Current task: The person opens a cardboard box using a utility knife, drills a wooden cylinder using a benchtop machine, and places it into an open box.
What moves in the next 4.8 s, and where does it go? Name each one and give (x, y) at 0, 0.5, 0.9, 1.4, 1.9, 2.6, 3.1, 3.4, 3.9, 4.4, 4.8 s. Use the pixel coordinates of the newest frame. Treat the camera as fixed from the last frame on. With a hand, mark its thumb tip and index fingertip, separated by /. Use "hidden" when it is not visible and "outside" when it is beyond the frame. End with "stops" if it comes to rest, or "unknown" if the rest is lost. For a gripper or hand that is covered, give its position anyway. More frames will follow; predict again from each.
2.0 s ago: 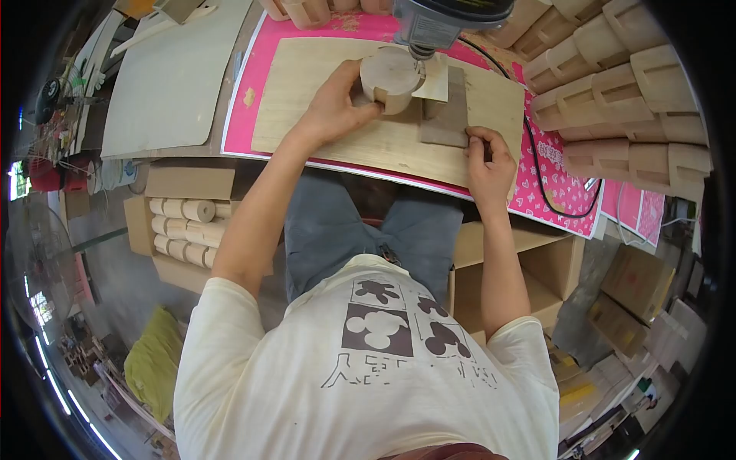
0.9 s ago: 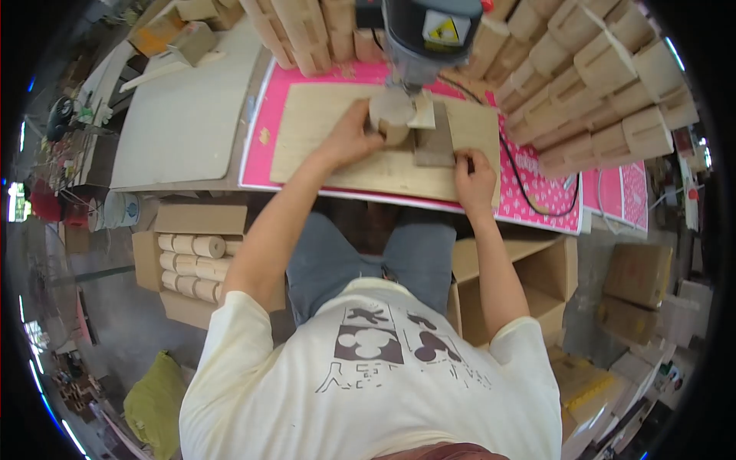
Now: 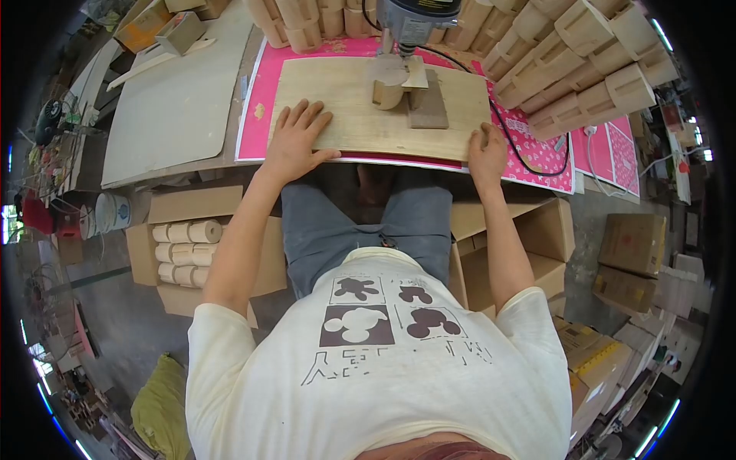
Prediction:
left hand: (336, 154)/(328, 112) (325, 153)/(298, 118) (323, 153)/(298, 120) (322, 153)/(298, 122) (296, 133)/(277, 114) (388, 44)/(384, 32) (387, 42)/(382, 35) (389, 43)/(378, 37) (390, 43)/(379, 39) outside outside
right hand: (478, 132)/(486, 125) (476, 132)/(482, 126) (476, 132)/(480, 127) (478, 130)/(481, 127) (477, 129)/(481, 125) (440, 71)/(441, 68) (435, 62)/(438, 64) (435, 62)/(438, 64) (435, 64)/(439, 68) (441, 57)/(444, 63) (469, 76)/(469, 81)

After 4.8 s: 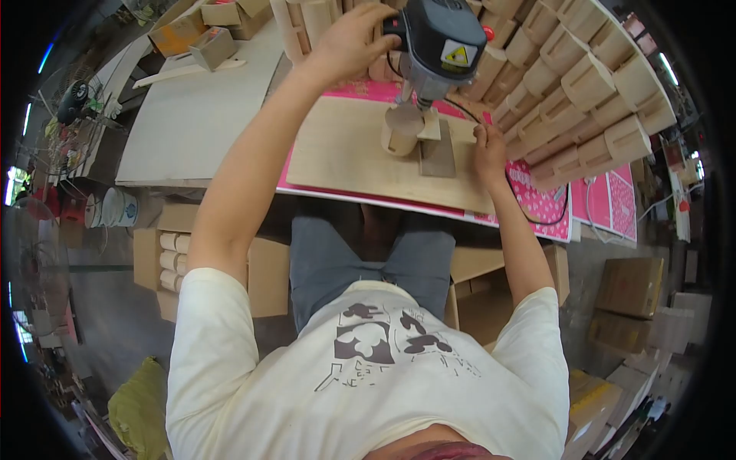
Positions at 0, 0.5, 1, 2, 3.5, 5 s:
drill press feed lever with red knob: (488, 34) (491, 46) (493, 58) (496, 61) hidden hidden
left hand: (394, 41)/(396, 13) (378, 83)/(360, 47) (411, 151)/(388, 109) unknown
right hand: (478, 129)/(478, 133) (487, 171)/(487, 165) (506, 44)/(489, 45) (492, 31)/(490, 42) (486, 98)/(479, 98) (479, 107)/(471, 109)

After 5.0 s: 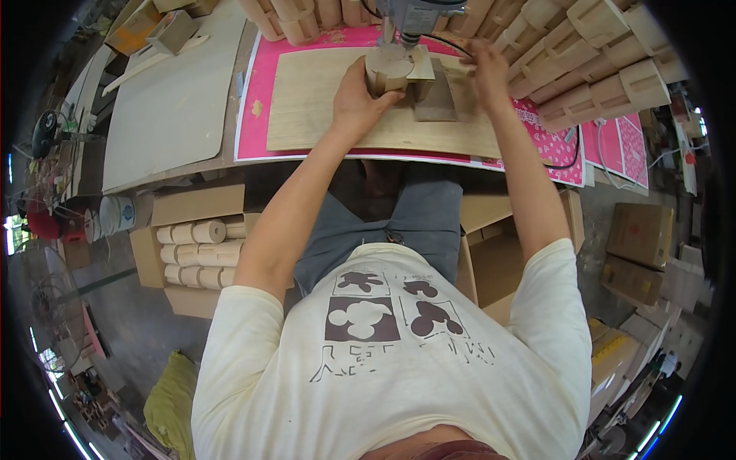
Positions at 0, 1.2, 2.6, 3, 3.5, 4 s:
drill press feed lever with red knob: hidden (492, 30) hidden hidden hidden (485, 1)
right hand: (475, 42)/(465, 44) (502, 28)/(483, 16) (465, 84)/(467, 79) (464, 85)/(466, 81) (477, 48)/(469, 49) outside

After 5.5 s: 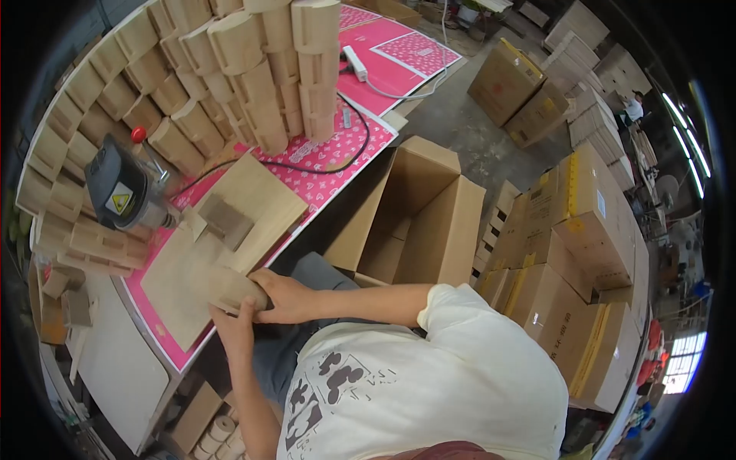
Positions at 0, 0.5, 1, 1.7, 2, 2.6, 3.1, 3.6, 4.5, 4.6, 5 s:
notched wooden cylinder: (236, 292) (367, 248) (405, 226) (385, 217) (383, 209) (383, 210) (383, 210) hidden hidden hidden hidden
left hand: (249, 299)/(219, 285) (350, 277)/(334, 247) (357, 210)/(362, 186) (342, 182)/(361, 169) (338, 182)/(357, 173) (353, 176)/(366, 165) (373, 227)/(383, 205) (251, 409)/(235, 406) (249, 423)/(233, 429) (258, 426)/(238, 429) (257, 425)/(235, 426)
right hand: (256, 318)/(250, 279) (383, 257)/(367, 256) (404, 227)/(402, 236) (376, 224)/(380, 227) (373, 215)/(376, 218) (374, 246)/(378, 244) (405, 240)/(404, 238) (334, 305)/(328, 309) (311, 324)/(308, 326) stops

